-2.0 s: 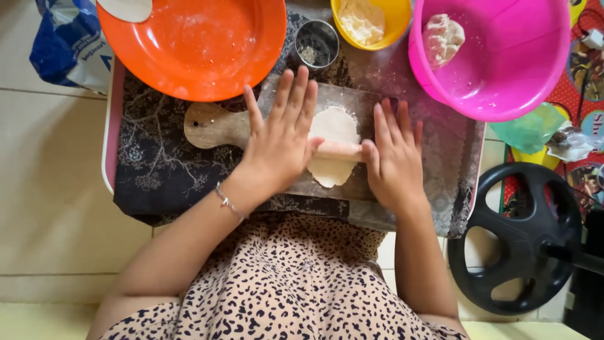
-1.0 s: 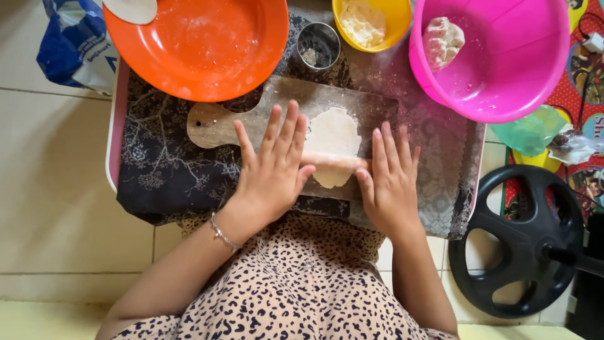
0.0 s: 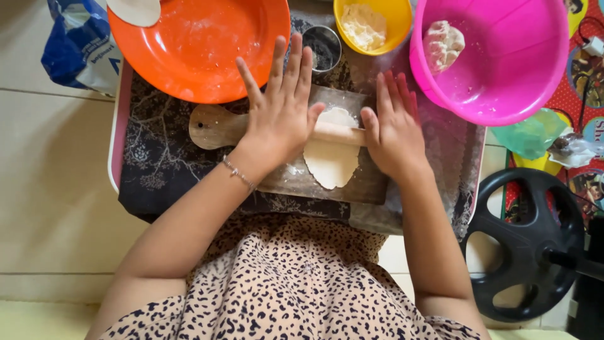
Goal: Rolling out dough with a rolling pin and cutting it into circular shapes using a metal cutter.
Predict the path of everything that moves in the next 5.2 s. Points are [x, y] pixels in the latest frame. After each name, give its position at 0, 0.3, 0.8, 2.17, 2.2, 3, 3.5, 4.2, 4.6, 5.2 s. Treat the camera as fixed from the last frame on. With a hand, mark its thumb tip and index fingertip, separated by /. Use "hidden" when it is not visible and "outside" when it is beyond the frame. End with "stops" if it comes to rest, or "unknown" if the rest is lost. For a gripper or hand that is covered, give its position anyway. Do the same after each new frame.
wooden rolling pin: [337, 134] [338, 123] [341, 114] [390, 120] [391, 121] [412, 108] [417, 110] stops
flattened piece of dough: [332, 150] [332, 150] [332, 150] [337, 147] [337, 148] [339, 155] [357, 163] [337, 145] [323, 137] [326, 139]
left hand: [323, 99]/[304, 46] [326, 82]/[306, 26] [327, 64]/[311, 7] [337, 114]/[342, 95] [336, 116]/[345, 93] [340, 109]/[344, 114] [353, 151]/[357, 144] [340, 133]/[344, 131] [292, 122]/[293, 114] [305, 80]/[317, 47]
right hand: [367, 109]/[384, 76] [370, 91]/[382, 65] [375, 77]/[382, 61] [385, 142]/[406, 137] [386, 144]/[408, 139] [405, 142]/[420, 130] [347, 168]/[354, 160] [332, 152]/[344, 106] [356, 138]/[356, 117] [364, 133]/[365, 114]

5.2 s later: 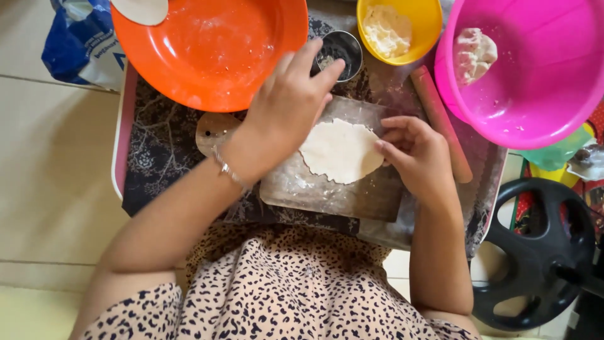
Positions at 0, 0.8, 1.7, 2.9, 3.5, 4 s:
wooden rolling pin: [442, 124] [442, 124] [442, 124] [442, 124] [438, 138] [343, 153]
round metal cutter: [338, 57] [329, 143] [329, 151] [291, 156] [149, 134] [154, 136]
left hand: [323, 90]/[337, 57] [306, 166]/[307, 154] [331, 189]/[323, 112] [296, 173]/[291, 115] [173, 158]/[122, 108] [194, 171]/[179, 145]
right hand: [380, 147]/[383, 126] [386, 143]/[389, 127] [388, 141]/[392, 127] [424, 138]/[434, 125] [440, 163]/[452, 148] [363, 172]/[363, 145]

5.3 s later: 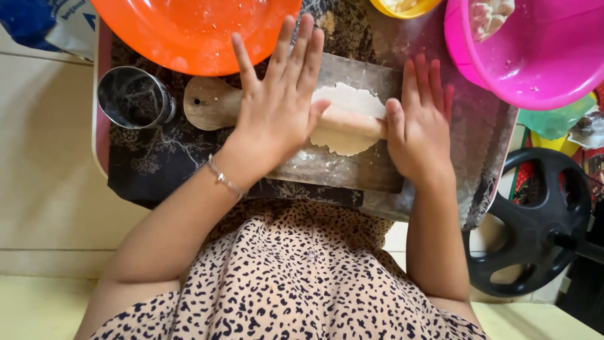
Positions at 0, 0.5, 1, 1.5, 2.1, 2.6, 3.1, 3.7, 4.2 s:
wooden rolling pin: [354, 123] [351, 128] [350, 128] [351, 128] [350, 135] [348, 145] [345, 161] [351, 123] [356, 101]
left hand: [331, 95]/[315, 29] [327, 107]/[314, 45] [326, 110]/[313, 48] [323, 110]/[315, 51] [325, 126]/[315, 66] [320, 150]/[310, 92] [306, 161]/[305, 134] [338, 111]/[320, 44] [347, 57]/outside
right hand: [392, 100]/[411, 63] [390, 109]/[408, 72] [389, 109]/[408, 72] [388, 106]/[406, 70] [388, 124]/[415, 82] [380, 145]/[406, 104] [376, 177]/[392, 146] [390, 116]/[401, 83] [393, 70]/[415, 34]

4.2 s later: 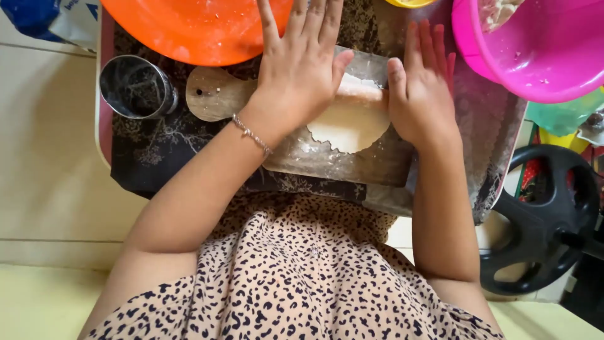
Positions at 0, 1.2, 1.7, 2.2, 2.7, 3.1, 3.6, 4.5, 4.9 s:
wooden rolling pin: [357, 93] [359, 79] [357, 77] [364, 55] [411, 49] [415, 51] [424, 46] stops
flattened piece of dough: [348, 115] [348, 115] [348, 115] [348, 115] [348, 115] [344, 100] [357, 110] [362, 137] [354, 129]
left hand: [348, 47]/outside [350, 34]/outside [353, 3]/outside [323, 83]/[318, 66] [373, 103]/[387, 83] [384, 107]/[388, 103] [390, 101]/[393, 102] [377, 109]/[382, 99] [361, 97]/[366, 92]
right hand: [394, 61]/[416, 25] [396, 40]/[420, 4] [392, 61]/[402, 25] [372, 74]/[390, 64] [410, 72]/[435, 65] [422, 91]/[447, 70] [403, 121]/[418, 106] [374, 125]/[381, 122] [377, 122]/[381, 119]

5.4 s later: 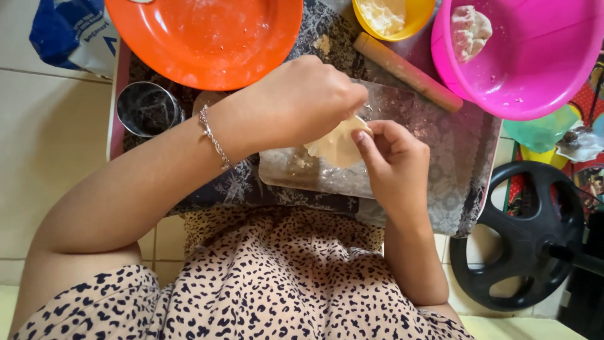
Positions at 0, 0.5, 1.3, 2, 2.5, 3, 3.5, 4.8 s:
wooden rolling pin: [408, 72] [408, 72] [408, 72] [399, 68] [329, 125] [327, 122] [328, 130] [331, 146]
flattened piece of dough: [340, 140] [378, 70] [326, 134] stops
left hand: [337, 110]/[334, 104] [369, 50]/[357, 50] [324, 158]/[321, 122] [328, 175]/[323, 126] [292, 115]/[280, 75] [301, 73]/[272, 18] [310, 111]/[287, 52] [308, 140]/[294, 85]
right hand: [359, 135]/[358, 135] [394, 79]/[390, 56] [408, 106]/[415, 87] [409, 83]/[413, 60] [336, 131]/[335, 122] [363, 87]/[376, 58] [361, 108]/[383, 70] [364, 133]/[380, 98]

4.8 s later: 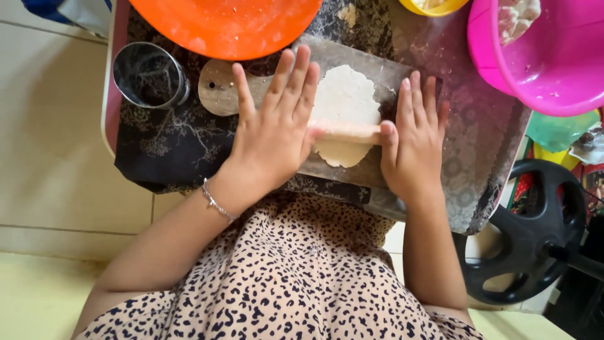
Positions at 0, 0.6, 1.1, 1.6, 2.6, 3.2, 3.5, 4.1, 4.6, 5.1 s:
wooden rolling pin: [347, 132] [346, 143] [348, 153] [349, 154] [346, 153] [346, 95] [347, 91] [351, 81] [357, 67] [339, 71]
left hand: [323, 124]/[312, 62] [325, 149]/[311, 87] [318, 173]/[310, 114] [317, 177]/[310, 121] [317, 143]/[313, 134] [336, 97]/[315, 19] [333, 73]/[317, 1] [335, 69]/outside [339, 32]/outside unknown
right hand: [385, 120]/[405, 83] [382, 142]/[409, 102] [381, 169]/[409, 130] [379, 174]/[407, 134] [393, 160]/[399, 145] [378, 96]/[406, 54] [383, 77]/[406, 37] [387, 67]/[411, 30] [388, 39]/[407, 12] [356, 87]/[368, 63]

